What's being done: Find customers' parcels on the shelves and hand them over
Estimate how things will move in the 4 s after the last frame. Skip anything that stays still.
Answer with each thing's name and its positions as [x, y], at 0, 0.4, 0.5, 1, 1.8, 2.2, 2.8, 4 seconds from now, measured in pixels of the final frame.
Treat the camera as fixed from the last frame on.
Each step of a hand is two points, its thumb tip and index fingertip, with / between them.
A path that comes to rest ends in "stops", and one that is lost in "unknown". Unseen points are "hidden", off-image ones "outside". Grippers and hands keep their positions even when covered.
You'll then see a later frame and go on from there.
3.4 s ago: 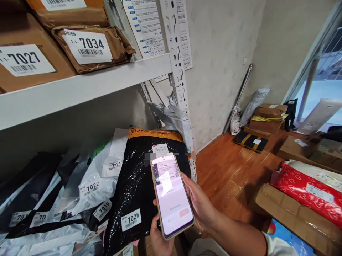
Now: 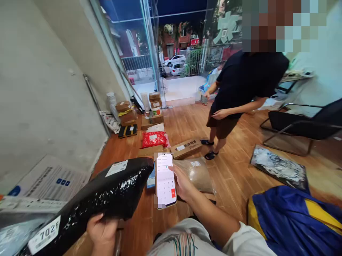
black plastic mailer with orange strip, label 7026: [99, 199] [206, 134] [221, 124] [250, 106] [265, 78] stops
smartphone: [166, 180] [235, 149] [243, 146] [260, 142] [251, 143] [250, 144] [248, 144] [243, 143]
left hand: [101, 210]/[102, 199] [184, 145]/[180, 136] [195, 137]/[192, 129] [216, 122]/[213, 116] [248, 143]/[240, 140] [250, 143]/[239, 138] [245, 147]/[235, 139] [244, 150]/[229, 141]
right hand: [169, 168]/[167, 168] [237, 139]/[231, 140] [246, 137]/[240, 138] [262, 133]/[256, 135] [254, 134]/[249, 136] [253, 136]/[249, 139] [256, 147]/[249, 137] [247, 149]/[244, 135]

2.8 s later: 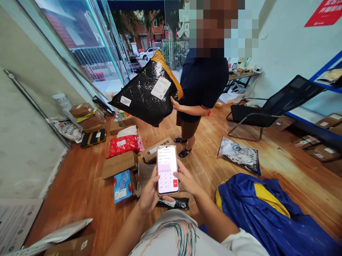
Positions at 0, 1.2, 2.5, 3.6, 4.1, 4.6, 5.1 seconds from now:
smartphone: [167, 170] [165, 167] [161, 166] [161, 170] [161, 168] stops
left hand: [162, 176]/[160, 161] [160, 180]/[158, 162] [156, 175]/[154, 161] [155, 182]/[151, 163] [155, 181]/[151, 162] stops
right hand: [173, 174]/[170, 159] [164, 177]/[168, 156] [163, 177]/[163, 159] [166, 176]/[164, 159] [167, 173]/[163, 158] stops

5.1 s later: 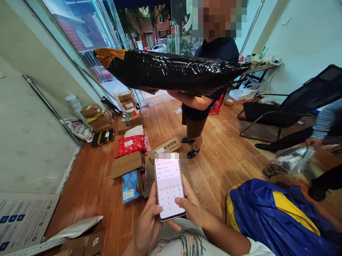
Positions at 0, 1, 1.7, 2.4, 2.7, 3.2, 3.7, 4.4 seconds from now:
smartphone: [170, 188] [173, 192] [170, 191] [172, 194] [172, 194] [170, 193] [167, 193] [162, 193]
left hand: [162, 206]/[160, 176] [168, 210]/[162, 180] [166, 207]/[158, 181] [171, 209]/[160, 185] [171, 210]/[160, 184] [167, 214]/[160, 182] [162, 212]/[157, 182] [155, 203]/[155, 181]
right hand: [177, 199]/[172, 175] [179, 184]/[172, 180] [179, 209]/[171, 180] [180, 214]/[173, 184] [180, 211]/[173, 186] [174, 214]/[170, 183] [172, 212]/[169, 185] [172, 197]/[164, 184]

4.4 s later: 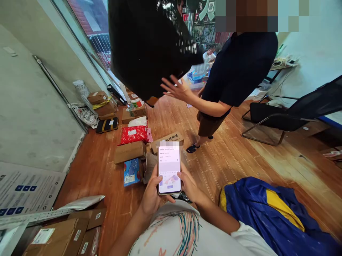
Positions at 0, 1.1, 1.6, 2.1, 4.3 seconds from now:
smartphone: [169, 169] [168, 174] [145, 184] outside hidden
left hand: [164, 175]/[162, 160] [160, 181]/[159, 164] [141, 193]/[139, 174] outside unknown
right hand: [178, 173]/[171, 162] [180, 178]/[174, 149] [149, 184]/[140, 158] outside unknown

